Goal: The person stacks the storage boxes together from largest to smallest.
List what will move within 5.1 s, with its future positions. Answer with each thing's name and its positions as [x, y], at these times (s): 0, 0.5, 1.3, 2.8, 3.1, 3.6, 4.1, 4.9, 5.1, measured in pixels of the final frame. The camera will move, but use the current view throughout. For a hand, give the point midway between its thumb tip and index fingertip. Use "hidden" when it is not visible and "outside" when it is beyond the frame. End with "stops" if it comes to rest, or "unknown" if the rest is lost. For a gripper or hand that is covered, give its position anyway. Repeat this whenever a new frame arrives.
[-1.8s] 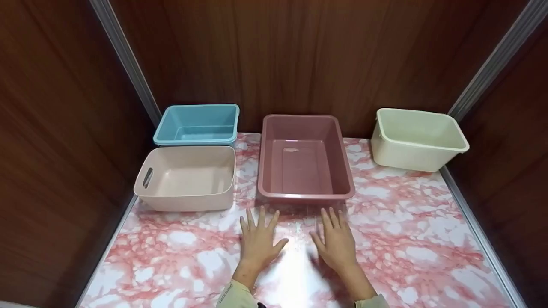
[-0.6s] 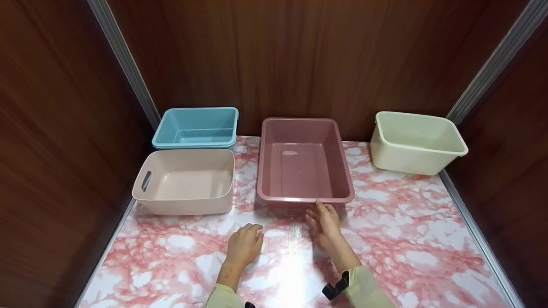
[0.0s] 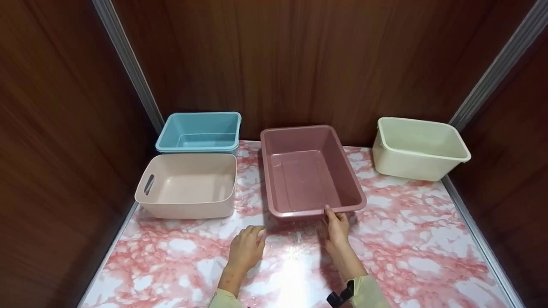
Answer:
large mauve plastic tub: [309, 175] [311, 179] [316, 180] [316, 188] [317, 188] [319, 185] stops
left hand: [270, 229] [267, 227] [268, 226] [270, 209] [269, 198] [265, 187] [267, 176] stops
right hand: [332, 207] [341, 208] [360, 202] [377, 193] [378, 187] [379, 187] [383, 196] [382, 188] [382, 186]

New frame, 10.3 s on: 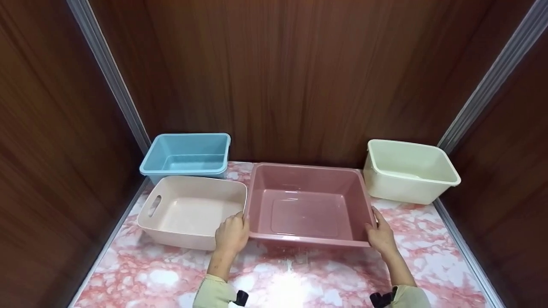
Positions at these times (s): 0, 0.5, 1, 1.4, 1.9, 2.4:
left hand: [252, 215] [243, 209] [209, 196] [181, 189] [164, 185] [165, 187]
right hand: [374, 212] [370, 202] [328, 207] [277, 212] [257, 211] [245, 215]

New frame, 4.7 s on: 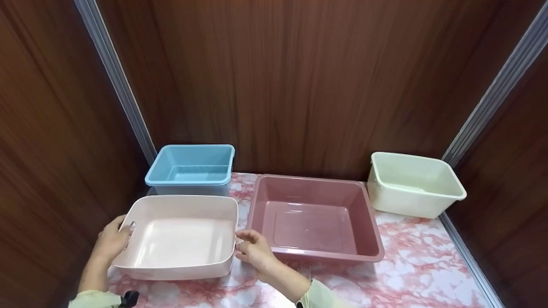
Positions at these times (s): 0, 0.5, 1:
pale pink box with handle slots: [177, 237] [176, 227] [205, 206]
left hand: [135, 216] [125, 204] [152, 180]
right hand: [241, 238] [244, 232] [274, 211]

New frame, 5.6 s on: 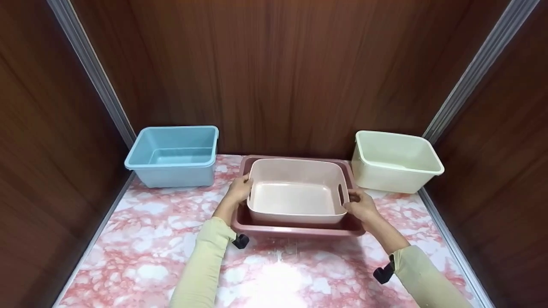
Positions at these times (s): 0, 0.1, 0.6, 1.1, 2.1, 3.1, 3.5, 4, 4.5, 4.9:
left hand: [257, 173] [256, 173] [257, 171] [259, 173] [259, 175] [258, 174] [258, 175] [259, 177] [252, 182] [251, 187]

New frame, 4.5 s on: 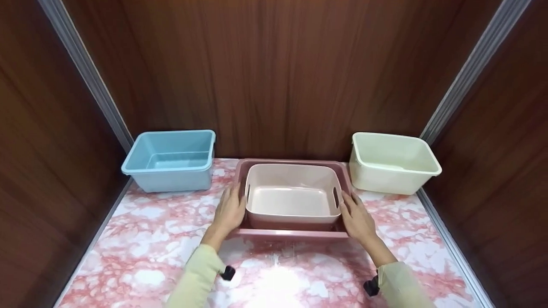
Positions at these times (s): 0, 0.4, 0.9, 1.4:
left hand: [248, 186] [246, 191] [245, 192] [232, 180]

